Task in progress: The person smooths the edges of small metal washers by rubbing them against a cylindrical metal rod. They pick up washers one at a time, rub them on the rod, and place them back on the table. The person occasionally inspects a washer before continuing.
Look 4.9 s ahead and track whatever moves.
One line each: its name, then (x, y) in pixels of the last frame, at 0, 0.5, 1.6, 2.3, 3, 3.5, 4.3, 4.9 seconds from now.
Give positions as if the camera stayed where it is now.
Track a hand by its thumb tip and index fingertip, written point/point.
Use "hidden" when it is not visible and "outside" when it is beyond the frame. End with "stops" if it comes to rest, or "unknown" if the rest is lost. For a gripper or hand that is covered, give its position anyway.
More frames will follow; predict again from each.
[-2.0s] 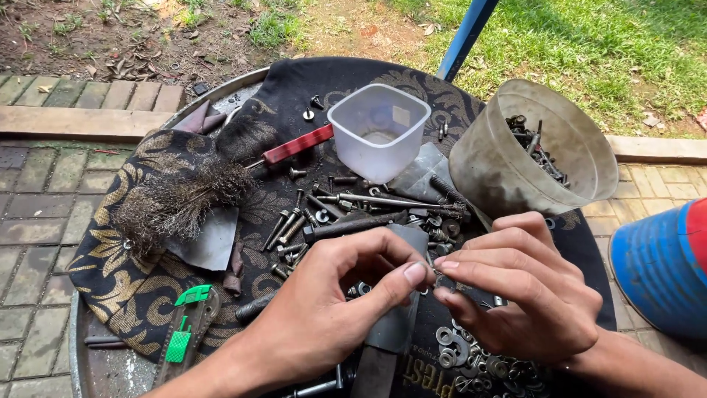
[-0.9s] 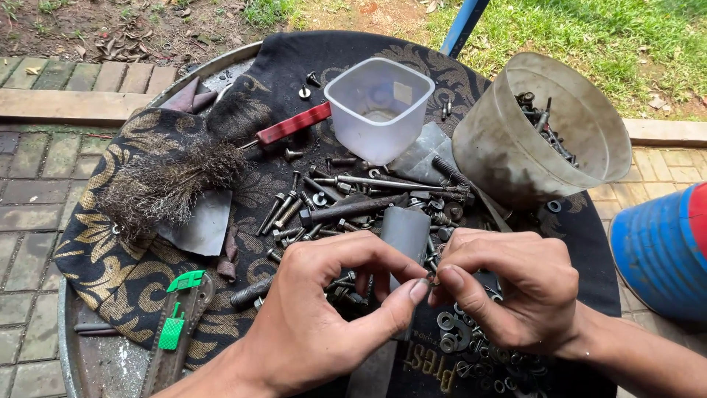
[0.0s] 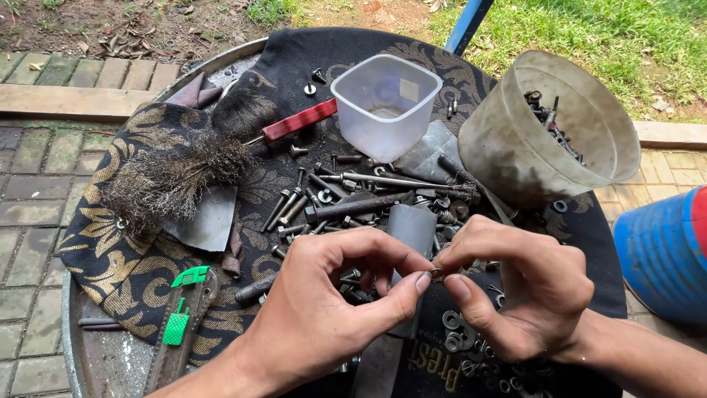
small metal washer: (435, 273) (433, 275) (387, 223) (392, 227) (406, 255) (409, 234) (408, 254) (406, 244)
left hand: (424, 280)/(430, 280) (426, 283)/(431, 281) (382, 234)/(382, 232) (384, 236)/(390, 225) (396, 267)/(401, 259) (408, 258)/(406, 237) (401, 266)/(404, 259) (402, 260)/(401, 256)
right hand: (452, 281)/(449, 255) (439, 279)/(447, 271) (390, 230)/(391, 230) (406, 233)/(394, 227) (407, 256)/(416, 260) (418, 241)/(422, 238) (409, 257)/(423, 264) (413, 249)/(413, 250)

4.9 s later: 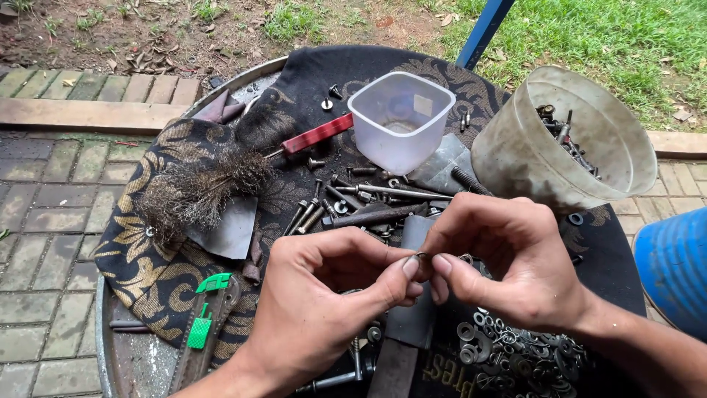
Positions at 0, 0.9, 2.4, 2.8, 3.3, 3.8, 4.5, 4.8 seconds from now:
small metal washer: (422, 256) (420, 260) (417, 255) (418, 258) (415, 261) (417, 263) (420, 268) (419, 272)
left hand: (418, 272)/(417, 268) (418, 277)/(418, 275) (415, 272)/(410, 274) (419, 274)/(413, 276) (418, 276)/(413, 277) (413, 277)/(411, 275) (417, 284)/(414, 287) (423, 285)/(415, 289)
right hand: (430, 262)/(429, 262) (422, 265)/(434, 270) (424, 265)/(427, 259) (416, 268)/(428, 266) (415, 272)/(426, 266) (420, 272)/(426, 271) (421, 279)/(429, 274) (420, 282)/(431, 277)

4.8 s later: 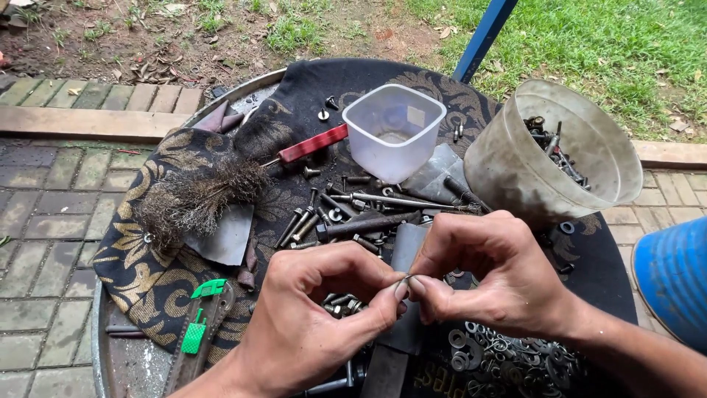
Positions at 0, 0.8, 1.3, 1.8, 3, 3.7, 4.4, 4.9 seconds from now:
small metal washer: (407, 277) (408, 274) (409, 272) (406, 269) (411, 280) (409, 274) (408, 276) (430, 245)
left hand: (410, 290)/(402, 294) (405, 288)/(401, 291) (405, 288)/(401, 290) (403, 284)/(401, 286) (411, 298)/(406, 300) (412, 290)/(404, 294) (413, 292)/(400, 299) (388, 265)/(396, 260)
right hand: (408, 288)/(419, 283) (409, 286)/(420, 284) (413, 284)/(416, 282) (414, 284)/(414, 278) (416, 287)/(424, 284) (415, 276)/(416, 281) (414, 281)/(415, 278) (431, 247)/(438, 240)

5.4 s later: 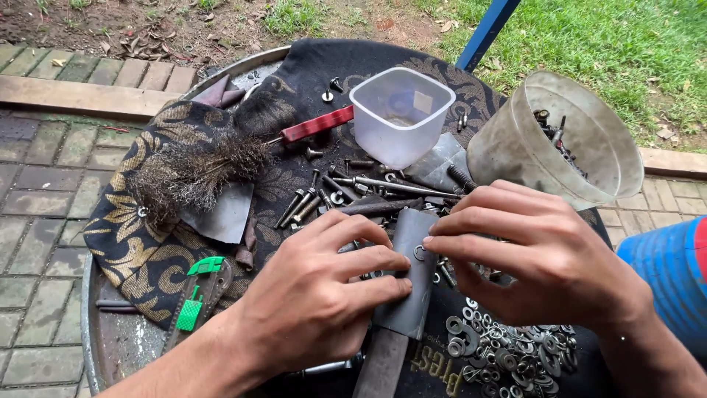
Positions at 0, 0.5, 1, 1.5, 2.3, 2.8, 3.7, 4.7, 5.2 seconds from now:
left hand: (390, 282)/(409, 289) (369, 281)/(405, 282) (373, 291)/(396, 287) (372, 289)/(395, 288) (366, 292)/(398, 286) (367, 291)/(398, 285) (377, 286)/(398, 287) (405, 302)/(385, 311) (404, 310)/(396, 309)
right hand: (441, 255)/(428, 248) (434, 269)/(414, 263) (439, 276)/(410, 265) (442, 260)/(416, 253) (443, 280)/(422, 270) (437, 281)/(413, 266) (437, 254)/(416, 244) (434, 297)/(415, 283) (436, 290)/(406, 273)

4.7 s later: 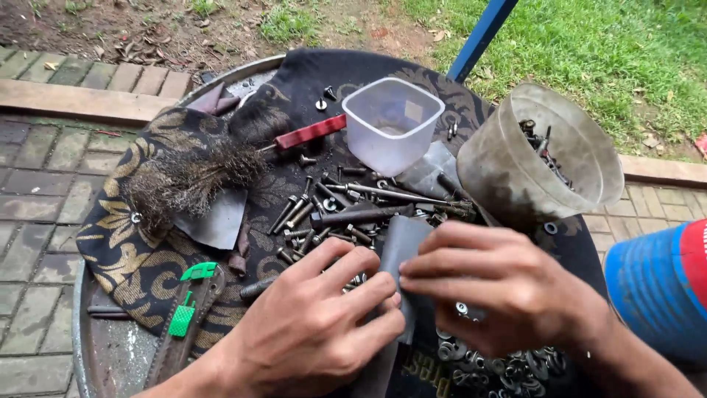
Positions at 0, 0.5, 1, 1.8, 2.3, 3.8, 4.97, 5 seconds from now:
left hand: (396, 307)/(378, 315) (396, 314)/(388, 313) (403, 323)/(372, 339) (401, 324)/(374, 335) (382, 300)/(380, 320) (385, 298)/(385, 317) stops
right hand: (425, 301)/(407, 288) (426, 294)/(397, 278) (432, 284)/(406, 261) (431, 257)/(408, 244) (427, 264)/(406, 253) (426, 273)/(406, 254) (430, 261)/(412, 252) (431, 248)/(416, 242)

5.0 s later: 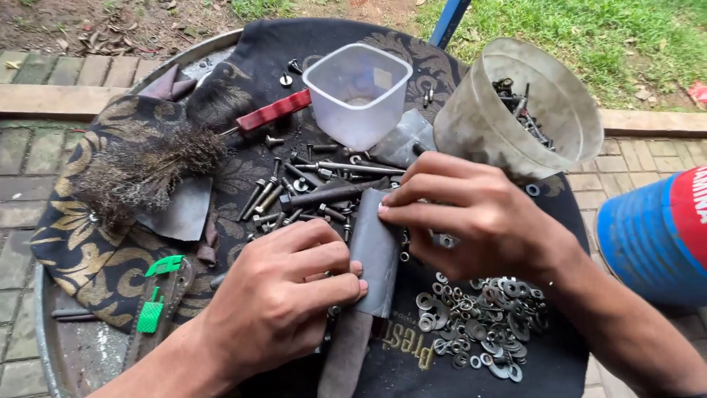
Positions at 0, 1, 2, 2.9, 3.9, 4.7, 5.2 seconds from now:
right hand: (399, 220)/(383, 216) (393, 224)/(376, 220) (398, 262)/(376, 242) (407, 235)/(388, 232) (401, 217)/(386, 220) (404, 212)/(380, 216) (412, 218)/(392, 220)

